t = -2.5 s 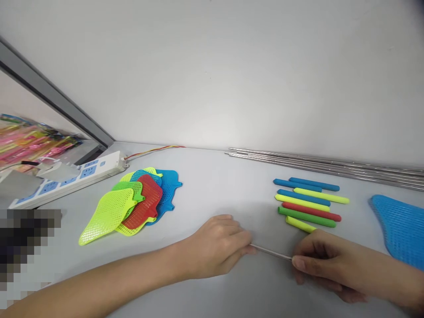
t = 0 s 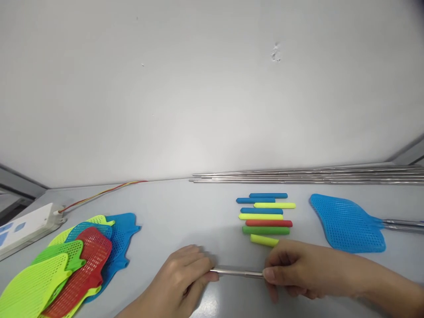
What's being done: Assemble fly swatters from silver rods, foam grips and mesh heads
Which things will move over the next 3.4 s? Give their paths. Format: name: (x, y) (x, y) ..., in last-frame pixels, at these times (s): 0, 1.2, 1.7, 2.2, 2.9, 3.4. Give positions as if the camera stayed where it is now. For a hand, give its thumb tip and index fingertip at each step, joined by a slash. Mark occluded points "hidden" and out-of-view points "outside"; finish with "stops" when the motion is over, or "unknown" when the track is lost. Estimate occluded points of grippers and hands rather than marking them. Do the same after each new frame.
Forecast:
silver telescopic rod: (238, 272) (237, 283) (236, 265) (244, 237) (244, 254) (243, 255)
left hand: (211, 274)/(214, 281) (222, 284)/(217, 293) (206, 268)/(212, 273) (199, 245)/(203, 247) (204, 259)/(204, 270) (204, 261)/(209, 263)
right hand: (268, 272)/(277, 302) (258, 284)/(262, 315) (268, 269)/(276, 297) (289, 235)/(301, 250) (282, 249)/(289, 267) (278, 250)/(288, 272)

